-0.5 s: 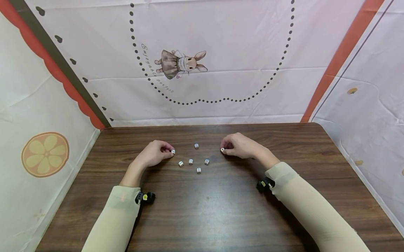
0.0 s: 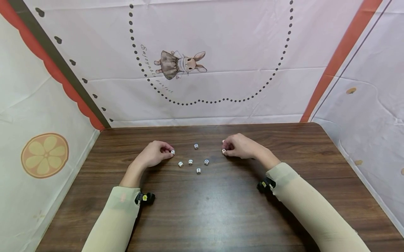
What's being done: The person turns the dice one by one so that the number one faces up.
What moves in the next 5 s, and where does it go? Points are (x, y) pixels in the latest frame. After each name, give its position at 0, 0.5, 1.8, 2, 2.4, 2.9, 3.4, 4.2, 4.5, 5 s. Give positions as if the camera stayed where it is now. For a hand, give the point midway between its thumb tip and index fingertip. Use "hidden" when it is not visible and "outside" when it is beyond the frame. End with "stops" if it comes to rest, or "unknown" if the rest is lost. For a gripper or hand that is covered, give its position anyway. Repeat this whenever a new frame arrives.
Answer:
right hand: (222, 153) (226, 148) (249, 144) (251, 145) (253, 154) (253, 157) stops

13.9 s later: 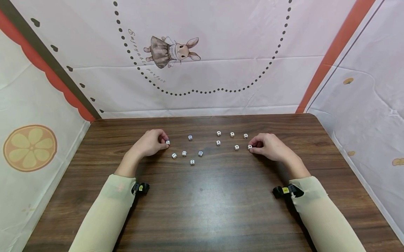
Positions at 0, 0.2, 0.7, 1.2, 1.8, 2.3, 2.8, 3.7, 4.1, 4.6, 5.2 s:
left hand: (164, 143) (165, 143) (166, 143) (165, 142) (164, 144) (166, 143) (166, 144) (164, 145) (164, 145) (176, 136) (189, 138)

